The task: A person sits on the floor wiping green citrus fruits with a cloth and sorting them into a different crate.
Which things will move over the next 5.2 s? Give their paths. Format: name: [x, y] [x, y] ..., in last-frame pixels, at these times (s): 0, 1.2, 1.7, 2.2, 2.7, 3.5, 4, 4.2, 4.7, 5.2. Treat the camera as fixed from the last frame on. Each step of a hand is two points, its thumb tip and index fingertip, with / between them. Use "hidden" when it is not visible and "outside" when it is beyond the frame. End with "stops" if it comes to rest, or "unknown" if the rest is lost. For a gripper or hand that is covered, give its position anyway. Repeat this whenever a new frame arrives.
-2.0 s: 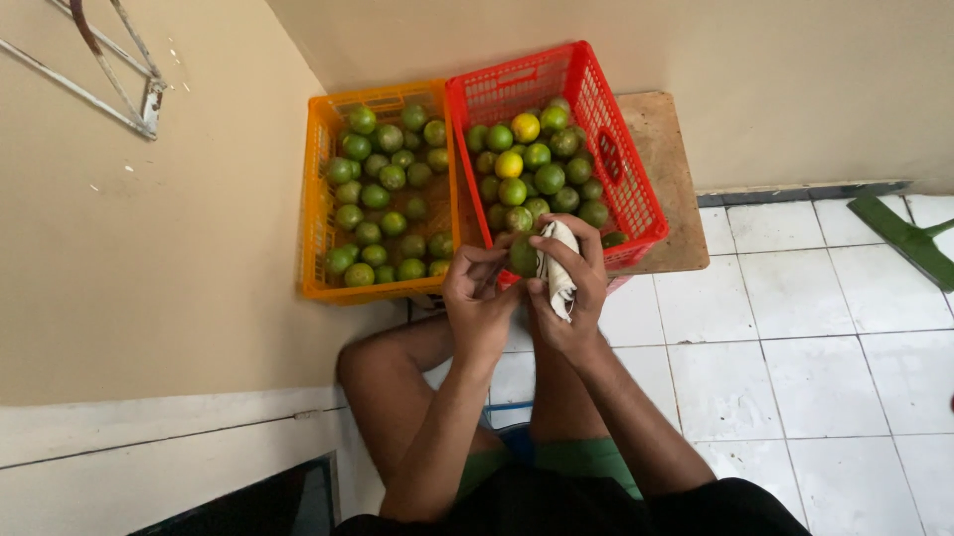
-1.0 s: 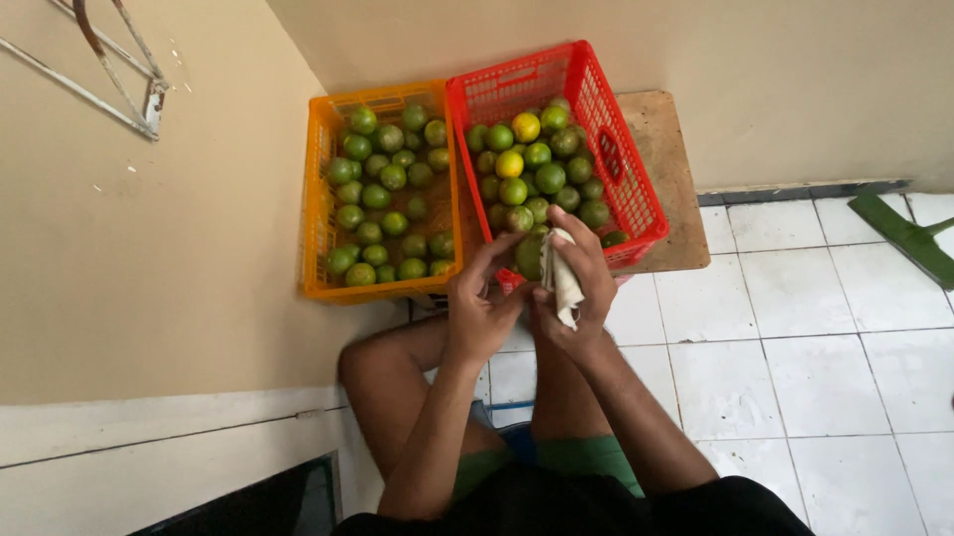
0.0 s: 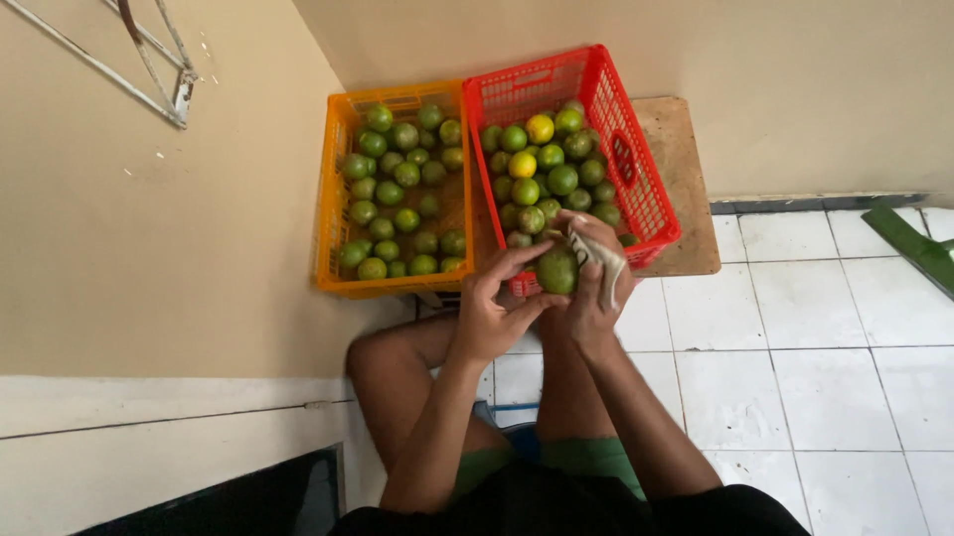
green citrus fruit: [558, 270] [546, 257] [535, 263] [542, 255] [547, 271] stops
white cloth with black print: [601, 265] [583, 247] [576, 260] [579, 274] [586, 260] [579, 261] [570, 274] [592, 248] [576, 263] [593, 244]
left hand: [568, 299]/[550, 241] [557, 279]/[539, 230] [551, 281]/[542, 230] [542, 274]/[533, 233] [554, 292]/[543, 248] stops
right hand: [597, 269]/[574, 223] [581, 244]/[560, 210] [556, 269]/[562, 226] [543, 264]/[555, 243] [574, 255]/[557, 226] [563, 267]/[552, 226] [539, 290]/[541, 243] [572, 252]/[564, 212] [548, 246]/[579, 219] [570, 246]/[570, 207]

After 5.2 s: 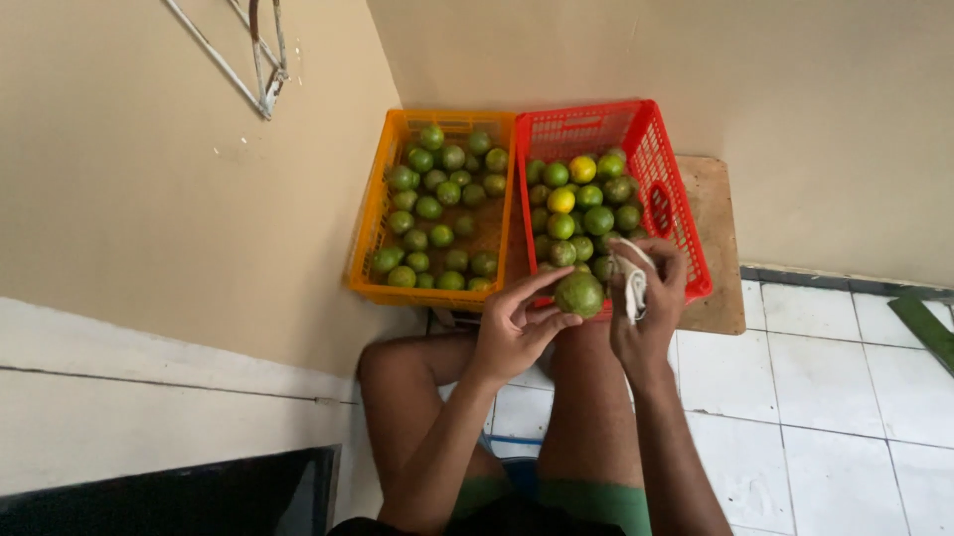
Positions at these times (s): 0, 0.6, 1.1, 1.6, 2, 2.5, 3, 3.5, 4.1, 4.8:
white cloth with black print: [632, 280] [637, 298] [672, 288] [671, 287] [672, 286] [644, 299] [653, 284] [656, 287] [614, 304] [617, 298]
right hand: [610, 278]/[613, 242] [619, 305]/[613, 258] [655, 291]/[652, 247] [655, 289]/[652, 244] [654, 290]/[651, 244] [615, 308]/[622, 260] [638, 283]/[635, 240] [641, 290]/[637, 244] [583, 309]/[592, 265] [590, 305]/[596, 259]

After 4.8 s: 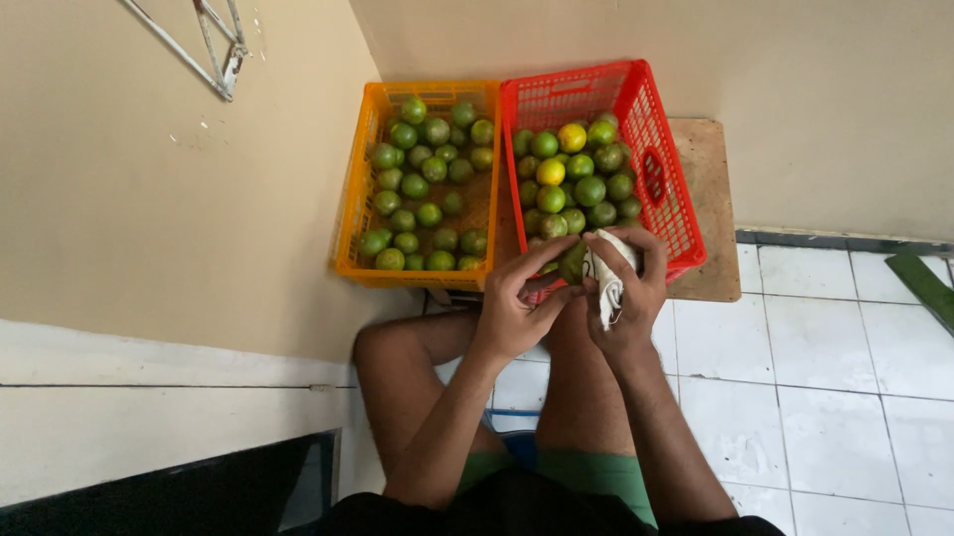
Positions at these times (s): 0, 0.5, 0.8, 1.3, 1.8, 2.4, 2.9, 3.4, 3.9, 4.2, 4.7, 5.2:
white cloth with black print: [608, 274] [655, 255] [634, 259] [642, 247] [645, 257] [629, 273] [644, 250] [641, 261] [625, 269] [625, 279] [630, 258] [625, 279]
left hand: [588, 288]/[577, 237] [589, 279]/[579, 227] [595, 288]/[586, 237] [591, 287]/[579, 233] [580, 281]/[570, 231] [595, 295]/[594, 247] [587, 287]/[578, 236] [578, 288]/[568, 236] [592, 296]/[586, 246] [593, 297]/[587, 246] [581, 293]/[570, 242] [591, 307]/[584, 255]
right hand: [580, 283]/[585, 234] [642, 260]/[631, 215] [619, 259]/[611, 220] [633, 244]/[617, 212] [632, 266]/[628, 221] [615, 289]/[609, 237] [633, 244]/[621, 217] [633, 274]/[622, 226] [617, 267]/[601, 232] [609, 293]/[603, 241] [627, 262]/[612, 218] [620, 290]/[601, 238]

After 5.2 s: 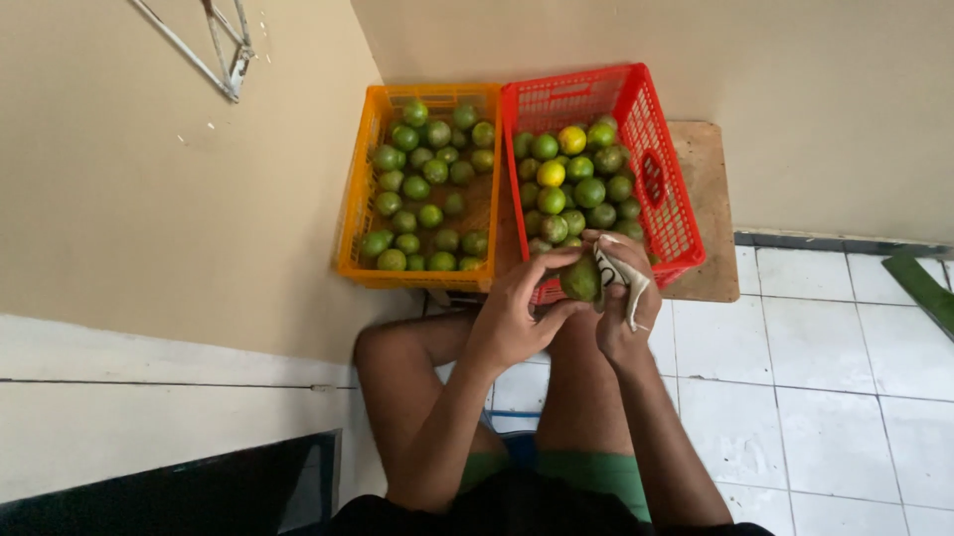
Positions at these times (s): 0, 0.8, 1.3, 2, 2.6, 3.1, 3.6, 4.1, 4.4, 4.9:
white cloth with black print: [622, 278] [618, 254] [626, 287] [615, 284] [629, 277] [615, 257] [619, 278] [623, 264] [633, 260] [619, 281]
right hand: [617, 289]/[598, 238] [605, 250]/[595, 226] [613, 295]/[601, 248] [612, 281]/[597, 246] [626, 283]/[604, 244] [602, 251]/[593, 235] [607, 283]/[595, 246] [614, 257]/[598, 238] [620, 250]/[610, 229] [597, 291]/[589, 241]

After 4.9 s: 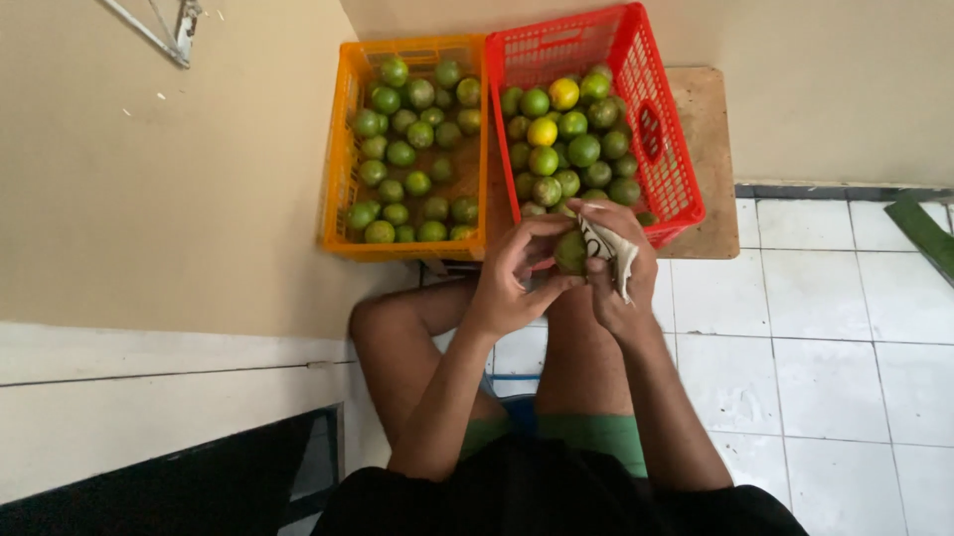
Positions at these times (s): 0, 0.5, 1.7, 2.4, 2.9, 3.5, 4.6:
green citrus fruit: [574, 252] [568, 244] [573, 254] [572, 245] [572, 259] [563, 261] [553, 248]
white cloth with black print: [610, 252] [605, 239] [614, 243] [609, 236] [596, 251] [584, 269] [597, 254]
left hand: [581, 281]/[566, 228] [578, 265]/[571, 212] [578, 281]/[567, 228] [579, 274]/[560, 222] [568, 278]/[561, 236] [561, 282]/[552, 238] [557, 269]/[542, 224]
right hand: [587, 263]/[577, 210] [576, 245]/[585, 199] [599, 247]/[574, 216] [620, 245]/[571, 201] [583, 264]/[556, 224] [553, 293]/[544, 248] [583, 265]/[559, 220]

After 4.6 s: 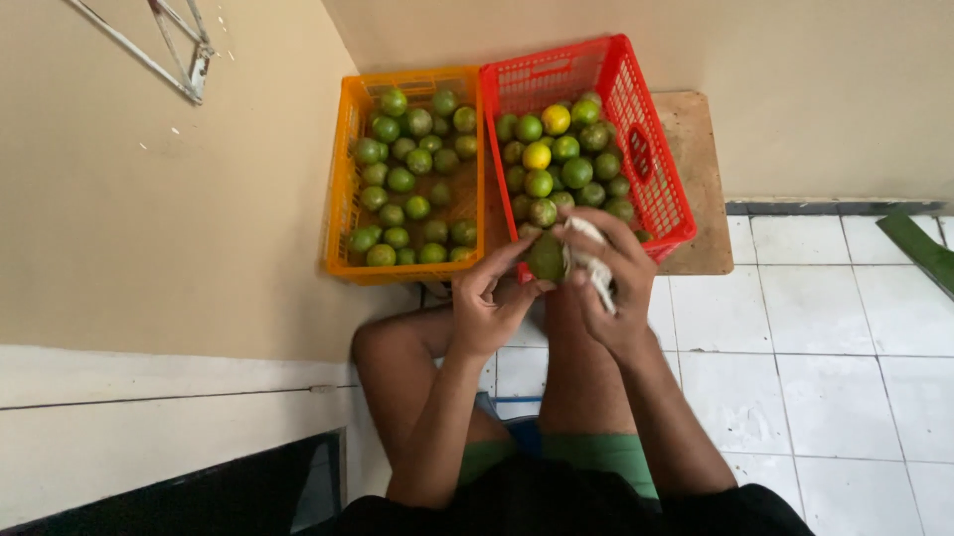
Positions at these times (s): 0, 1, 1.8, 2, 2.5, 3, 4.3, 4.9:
green citrus fruit: [547, 258] hidden [545, 249] [569, 274] [558, 271] [548, 258] hidden [549, 255]
white cloth with black print: [589, 262] [572, 291] [588, 267] [611, 282] [579, 276] [586, 258] [551, 278] [578, 261]
left hand: [552, 278]/[536, 235] [560, 284]/[552, 243] [545, 272]/[531, 230] [566, 291]/[559, 247] [554, 290]/[542, 249] [549, 282]/[533, 238] [546, 273]/[537, 235] [557, 274]/[545, 231]
right hand: [575, 273]/[551, 230] [530, 295]/[532, 271] [554, 271]/[549, 238] [585, 262]/[565, 238] [536, 287]/[539, 243] [566, 257]/[550, 219] [516, 305]/[515, 258] [556, 276]/[552, 231]

